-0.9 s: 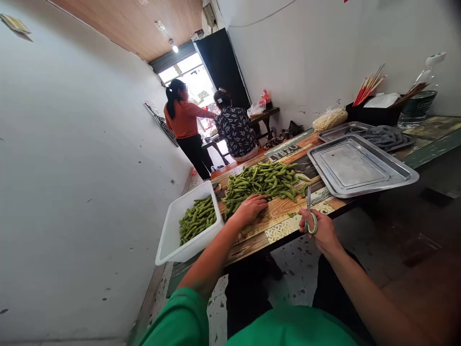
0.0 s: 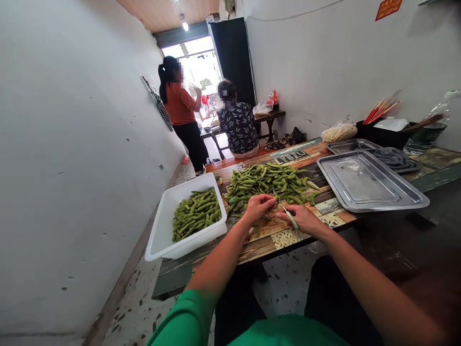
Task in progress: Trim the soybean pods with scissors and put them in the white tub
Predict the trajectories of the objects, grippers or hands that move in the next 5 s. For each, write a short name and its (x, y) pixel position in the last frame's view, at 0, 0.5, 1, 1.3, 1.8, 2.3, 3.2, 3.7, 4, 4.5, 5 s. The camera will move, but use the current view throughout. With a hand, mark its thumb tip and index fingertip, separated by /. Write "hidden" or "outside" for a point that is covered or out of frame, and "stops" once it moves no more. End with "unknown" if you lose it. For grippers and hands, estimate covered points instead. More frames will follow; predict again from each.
handful of green soybean pods: (273, 199) (271, 199) (270, 199) (271, 202) hidden hidden (275, 198) (274, 201) (275, 202) (267, 197) (263, 196)
left hand: (276, 200)/(275, 202) (276, 201)/(273, 204) (271, 197)/(266, 200) (274, 199)/(268, 203) (267, 199)/(270, 199) (270, 198)/(270, 199) (275, 198)/(270, 207) (278, 201)/(275, 210) (279, 202)/(277, 210) (271, 190)/(269, 196) (274, 195)/(271, 200)
right hand: (277, 217)/(284, 221) (275, 219)/(286, 225) (271, 216)/(279, 220) (271, 214)/(280, 219) (281, 208)/(286, 216) (280, 213)/(286, 218) (277, 212)/(286, 216) (277, 210)/(285, 216) (280, 212)/(287, 217) (273, 208)/(279, 215) (269, 210)/(277, 217)

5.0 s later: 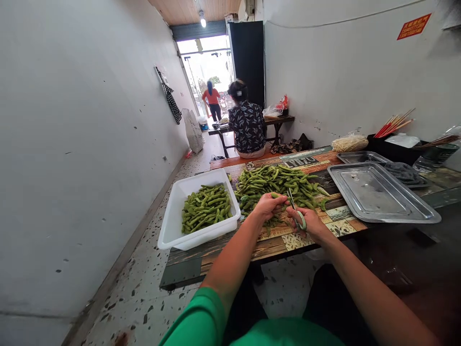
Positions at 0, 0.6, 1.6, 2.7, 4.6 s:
scissors with pale green handles: (296, 211) (309, 215) (306, 219) (301, 217) (298, 213)
handful of green soybean pods: (278, 196) hidden (286, 203) (280, 197) (282, 202)
left hand: (290, 197)/(285, 201) (277, 195)/(277, 200) (295, 209)/(286, 210) (291, 196)/(284, 198) (287, 204)/(284, 203)
right hand: (284, 210)/(291, 218) (299, 209)/(301, 217) (294, 218)/(305, 226) (290, 216)/(299, 225) (288, 214)/(295, 222)

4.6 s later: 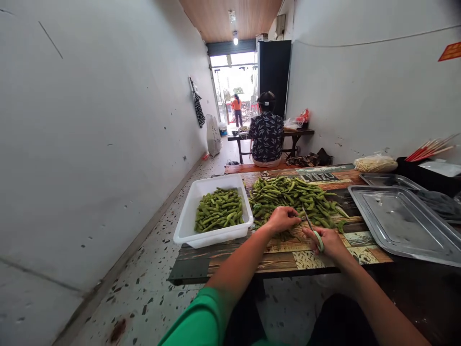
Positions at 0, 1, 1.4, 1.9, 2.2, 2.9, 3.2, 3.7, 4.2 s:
scissors with pale green handles: (313, 232) (310, 228) (344, 236) (359, 247) (341, 243) (327, 240) (327, 241) (315, 235) (319, 233)
left hand: (302, 220)/(299, 219) (302, 208)/(290, 211) (304, 215)/(305, 215) (321, 228)/(325, 229) (300, 230)/(304, 231) (301, 214)/(294, 213) (304, 219)/(298, 217) stops
right hand: (302, 230)/(309, 240) (299, 227)/(307, 237) (333, 227)/(330, 232) (348, 238)/(343, 244) (330, 236)/(330, 244) (314, 235)/(319, 244) (315, 236)/(320, 246) (301, 234)/(308, 240) (305, 230)/(314, 239)

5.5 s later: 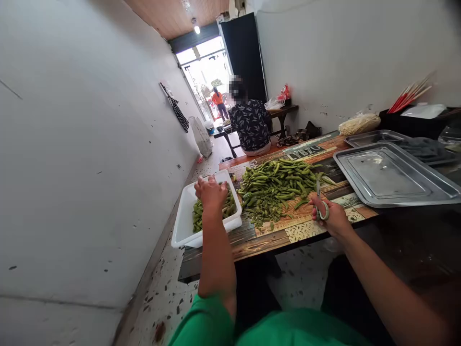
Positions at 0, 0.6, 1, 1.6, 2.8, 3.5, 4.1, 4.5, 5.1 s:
scissors with pale green handles: (319, 201) (315, 204) (304, 204) (306, 203) (313, 201) (304, 204) stops
handful of green soybean pods: hidden hidden (288, 192) (289, 193) hidden (285, 189) (288, 193) (289, 195) (279, 189)
left hand: (225, 179)/(217, 173) (288, 193)/(289, 192) (289, 190)/(289, 191) (293, 192)/(288, 193) (289, 203)/(290, 201) (289, 190)/(289, 187) (293, 193)/(293, 196) (294, 195)/(293, 198) (282, 179)/(280, 187)
right hand: (311, 197)/(310, 204) (303, 202)/(307, 208) (293, 205)/(302, 214) (293, 203)/(302, 212) (303, 198)/(306, 205) (292, 206)/(298, 208) (291, 208)/(299, 215) stops

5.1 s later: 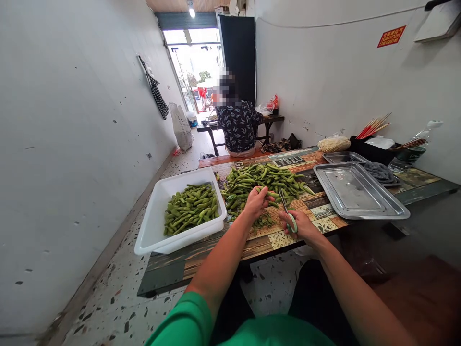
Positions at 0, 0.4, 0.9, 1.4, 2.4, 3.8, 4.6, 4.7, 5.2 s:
scissors with pale green handles: (288, 213) (285, 211) (289, 212) (292, 214) (288, 211) (282, 209) (306, 212) (307, 212) (302, 212)
left hand: (271, 185)/(267, 192) (273, 186)/(268, 195) (263, 185)/(261, 190) (270, 205)/(271, 205) (275, 197)/(275, 197) (276, 192)/(269, 197) (219, 179)/(211, 172) (252, 186)/(251, 181) (280, 202)/(280, 201)
right hand: (278, 212)/(281, 219) (277, 207)/(278, 218) (280, 208)/(282, 218) (284, 210)/(285, 218) (276, 212)/(282, 217) (272, 206)/(277, 216) (298, 207)/(295, 211) (300, 207)/(297, 211) (295, 210)/(293, 214)

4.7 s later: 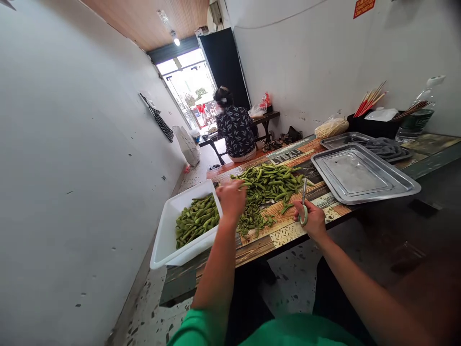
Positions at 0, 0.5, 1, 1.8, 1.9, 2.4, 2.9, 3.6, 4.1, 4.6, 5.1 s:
scissors with pale green handles: (303, 206) (299, 207) (285, 209) (276, 203) (276, 203) (281, 205) (282, 207) (309, 201) (295, 207) (279, 208) (279, 207)
left hand: (245, 190)/(244, 186) (278, 201)/(280, 199) (267, 192)/(270, 195) (267, 191)/(265, 192) (267, 191)/(265, 193) (265, 190)/(265, 188) (272, 196)/(275, 197) (281, 200)/(287, 197) (277, 195)/(275, 194) (267, 192)/(267, 194) (272, 197)/(271, 199)
right hand: (294, 203)/(294, 206) (289, 206)/(291, 210) (273, 209)/(282, 212) (266, 201)/(271, 209) (266, 200)/(271, 209) (269, 205)/(275, 210) (271, 211)/(281, 216) (297, 198)/(302, 206) (285, 206)/(290, 209) (271, 211)/(279, 214) (270, 211)/(281, 216)

